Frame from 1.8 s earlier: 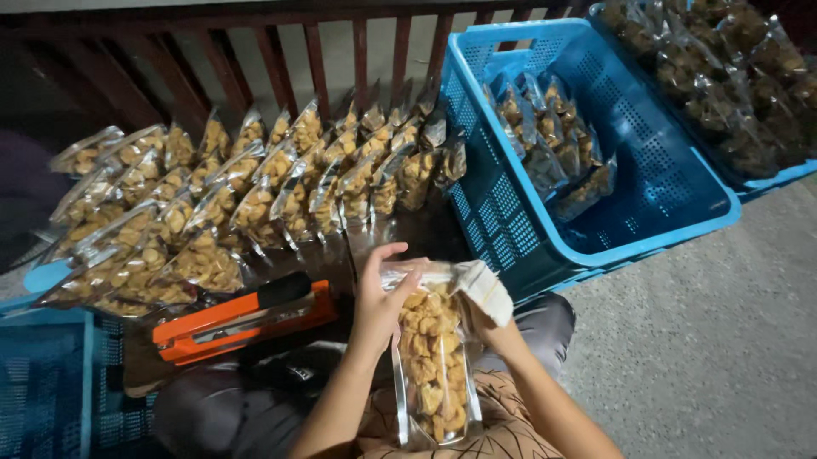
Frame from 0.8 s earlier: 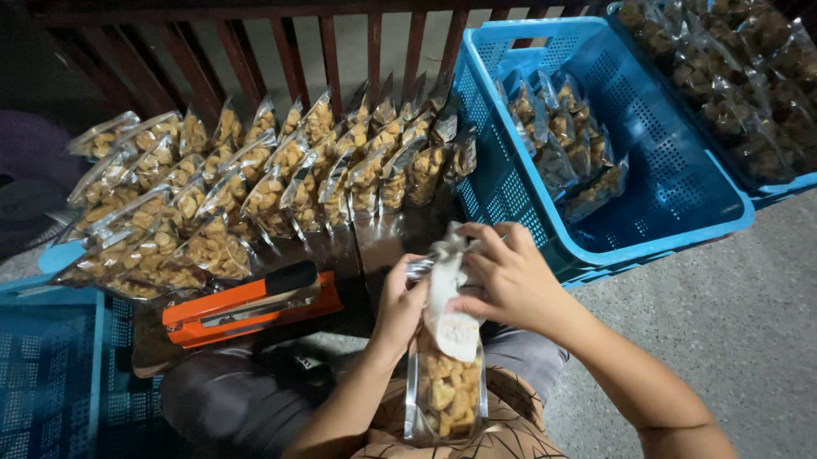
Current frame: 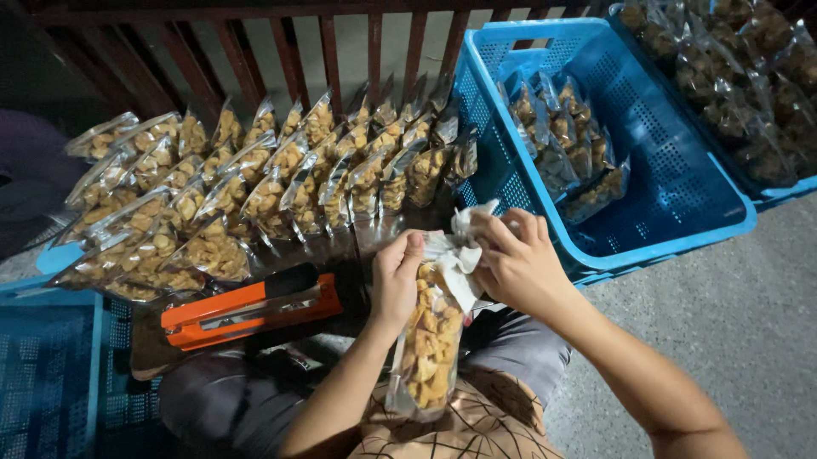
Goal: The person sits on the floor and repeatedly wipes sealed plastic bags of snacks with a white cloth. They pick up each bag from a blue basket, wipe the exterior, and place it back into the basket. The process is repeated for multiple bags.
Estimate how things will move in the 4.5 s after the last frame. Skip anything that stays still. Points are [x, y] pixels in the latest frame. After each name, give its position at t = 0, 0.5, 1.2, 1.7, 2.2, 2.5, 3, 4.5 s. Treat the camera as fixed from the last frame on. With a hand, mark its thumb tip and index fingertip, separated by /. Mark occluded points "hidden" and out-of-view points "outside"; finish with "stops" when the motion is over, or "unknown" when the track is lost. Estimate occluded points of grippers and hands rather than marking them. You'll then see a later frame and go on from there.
white cloth: [460, 255] [489, 255] [433, 281] [444, 278] [455, 269] [454, 255] [438, 230] [467, 304]
clear and silver snack bag: [428, 334] [425, 291] [395, 327] [385, 297] [412, 294] [429, 264] [432, 291] [424, 256]
left hand: [420, 235]/[439, 243] [417, 255]/[431, 246] [436, 252]/[431, 255] [371, 219]/[377, 228] [372, 197]/[372, 198] [463, 267]/[414, 226] [459, 291]/[422, 228] [429, 251]/[417, 226]
right hand: [479, 269]/[480, 250] [497, 261]/[497, 231] [441, 286]/[436, 256] [449, 270]/[439, 260] [444, 291]/[416, 250] [443, 267]/[430, 258] [428, 273]/[425, 240] [419, 307]/[418, 282]

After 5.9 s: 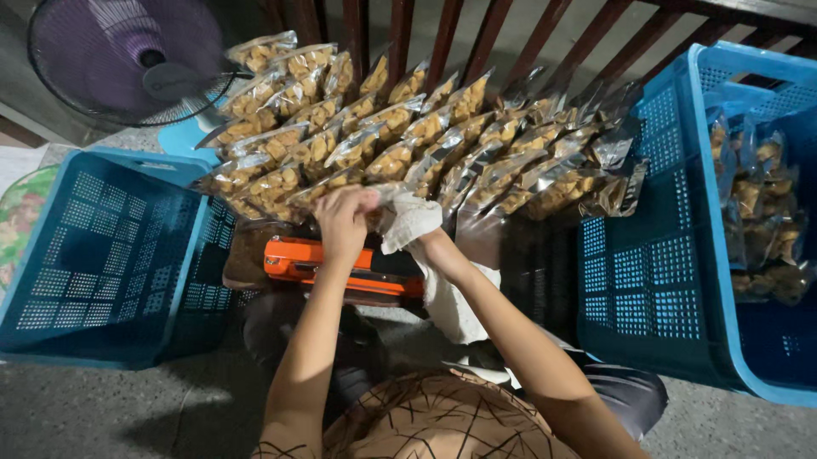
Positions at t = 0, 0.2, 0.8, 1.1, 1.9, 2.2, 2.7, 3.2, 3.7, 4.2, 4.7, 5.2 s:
white cloth: [431, 255] [436, 258] [649, 337] [815, 382] outside outside [611, 364] [592, 360] [586, 330] [602, 338] [610, 348] [608, 363]
clear and silver snack bag: [325, 199] [327, 204] [376, 210] stops
clear and silver snack bag: hidden hidden hidden hidden outside outside [558, 395] [531, 390] [516, 395] [543, 401] [574, 375] [572, 389]
left hand: [364, 205]/[369, 198] [356, 205]/[359, 191] [632, 270]/[628, 258] [768, 251]/[752, 242] outside outside [626, 332]/[612, 317] [570, 309]/[557, 302] [553, 311]/[555, 298] [572, 317]/[576, 319] [585, 346]/[596, 338] [584, 362]/[603, 355]
right hand: [411, 226]/[396, 216] [426, 234]/[415, 222] [659, 328]/[643, 285] outside outside outside [608, 356]/[608, 319] [585, 343]/[586, 324] [560, 364]/[582, 340] [596, 350]/[598, 321] [595, 380]/[608, 348] [596, 389]/[618, 355]

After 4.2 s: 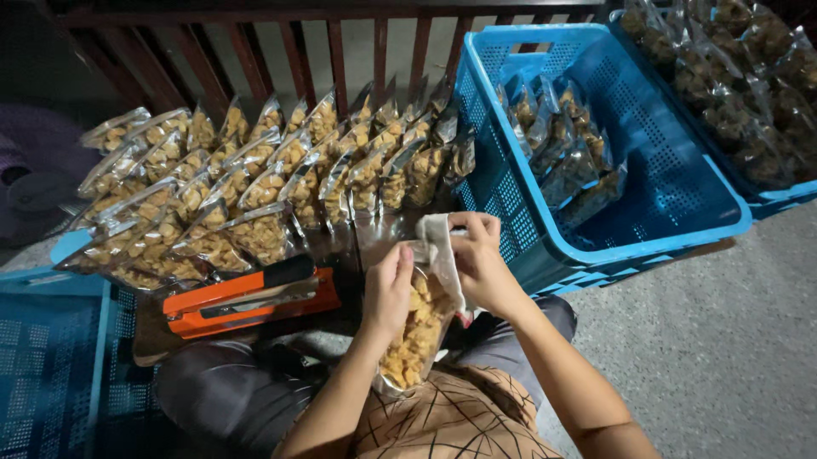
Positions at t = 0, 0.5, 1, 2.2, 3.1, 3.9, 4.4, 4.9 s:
white cloth: [440, 255] [436, 255] [438, 267] [430, 305] [447, 290] [430, 223] [430, 277] [403, 264]
clear and silver snack bag: [415, 325] [413, 284] [413, 294] [376, 325] [389, 274] [439, 299] [351, 217] [365, 206]
left hand: [412, 247]/[424, 251] [406, 255]/[414, 247] [407, 266]/[418, 255] [402, 270]/[400, 273] [321, 183]/[343, 184] [450, 255]/[437, 221] [326, 237]/[333, 224] [341, 221]/[349, 204]
right hand: [440, 267]/[431, 242] [437, 286]/[432, 255] [441, 292]/[439, 256] [411, 284]/[405, 258] [414, 288]/[408, 268] [439, 236]/[430, 189] [404, 280]/[418, 240] [390, 303]/[391, 279]

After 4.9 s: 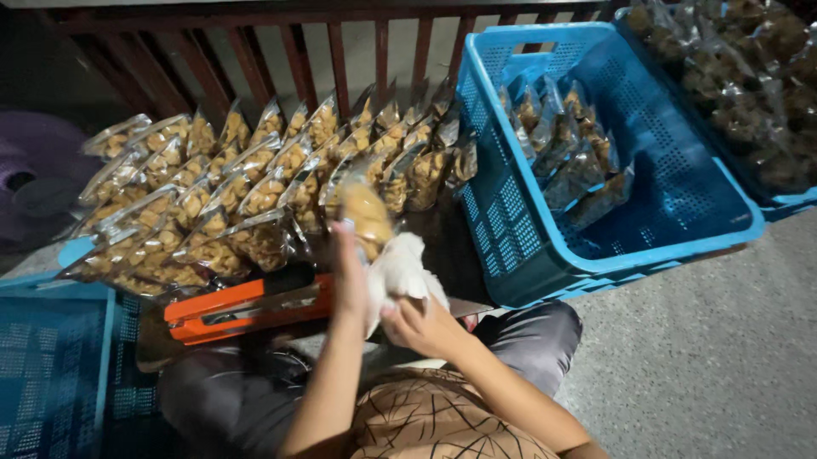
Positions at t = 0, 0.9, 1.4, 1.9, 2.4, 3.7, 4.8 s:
white cloth: [402, 274] [391, 262] [344, 257] [585, 221] [633, 266] [525, 288] [481, 279]
clear and silver snack bag: [363, 217] [390, 214] [317, 232] [308, 240] stops
clear and silver snack bag: [600, 200] [600, 200] [600, 200] [598, 208] [597, 213] [439, 324] [443, 367]
left hand: [336, 234]/[347, 214] [371, 234]/[376, 200] [287, 248]/[291, 220] [379, 230]/[377, 206] [472, 252]/[484, 234] [463, 228]/[476, 216] [450, 283]/[454, 271]
right hand: [388, 314]/[390, 289] [393, 239]/[389, 223] [341, 233]/[330, 228] [612, 211]/[621, 191] [629, 204]/[638, 191] [527, 267]/[527, 245] [492, 307]/[479, 280]

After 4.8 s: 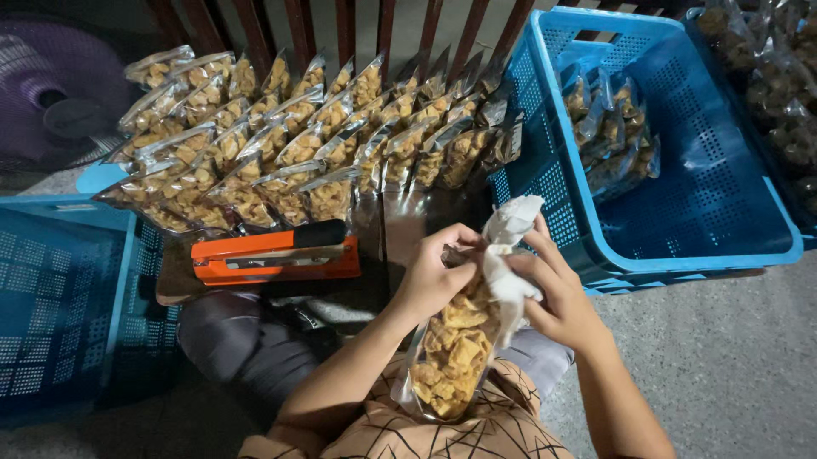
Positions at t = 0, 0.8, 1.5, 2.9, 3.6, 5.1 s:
white cloth: [511, 261] [483, 273] [492, 268] [511, 276] [464, 259] [422, 261]
clear and silver snack bag: [453, 344] [449, 357] [459, 357] [433, 288] [420, 316] [458, 189]
left hand: [478, 261]/[484, 249] [475, 271]/[485, 242] [479, 247]/[487, 259] [445, 221]/[453, 227] [446, 241]/[446, 245] [418, 179]/[417, 160]
right hand: [517, 291]/[509, 262] [501, 299]/[492, 273] [499, 288]/[487, 256] [541, 215]/[529, 232] [472, 253]/[478, 250] [428, 290]/[421, 253]

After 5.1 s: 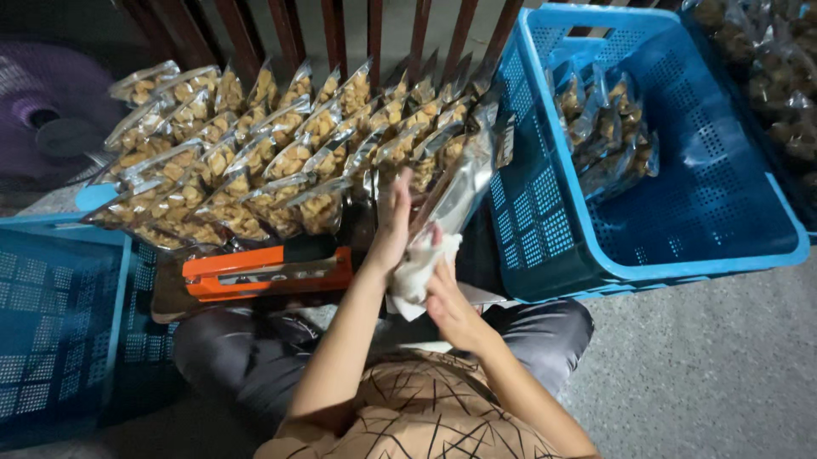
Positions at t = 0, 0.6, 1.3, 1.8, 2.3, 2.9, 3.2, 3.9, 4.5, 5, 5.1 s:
white cloth: [421, 270] [487, 228] [445, 258] [483, 291] [462, 259] [410, 258] [405, 252] [438, 245] [564, 224] [674, 232] [633, 239]
clear and silver snack bag: [453, 198] [454, 187] [419, 208] [437, 219] [482, 251] [415, 182] [388, 214] [365, 201] stops
left hand: [414, 188]/[414, 168] [469, 284]/[452, 224] [399, 240]/[447, 217] [420, 233]/[403, 201] [451, 254]/[447, 233] [400, 204]/[387, 185] [370, 224]/[372, 200] [439, 230]/[426, 214] [572, 206]/[598, 193] [622, 143]/[631, 128] [577, 143]/[577, 129]
right hand: [428, 300]/[420, 262] [484, 192]/[514, 159] [421, 275]/[474, 213] [482, 300]/[489, 273] [460, 238]/[483, 196] [412, 258]/[413, 240] [398, 223]/[397, 216] [465, 232]/[455, 213] [568, 264]/[580, 233] [768, 175]/[747, 164] [741, 183]/[729, 180]

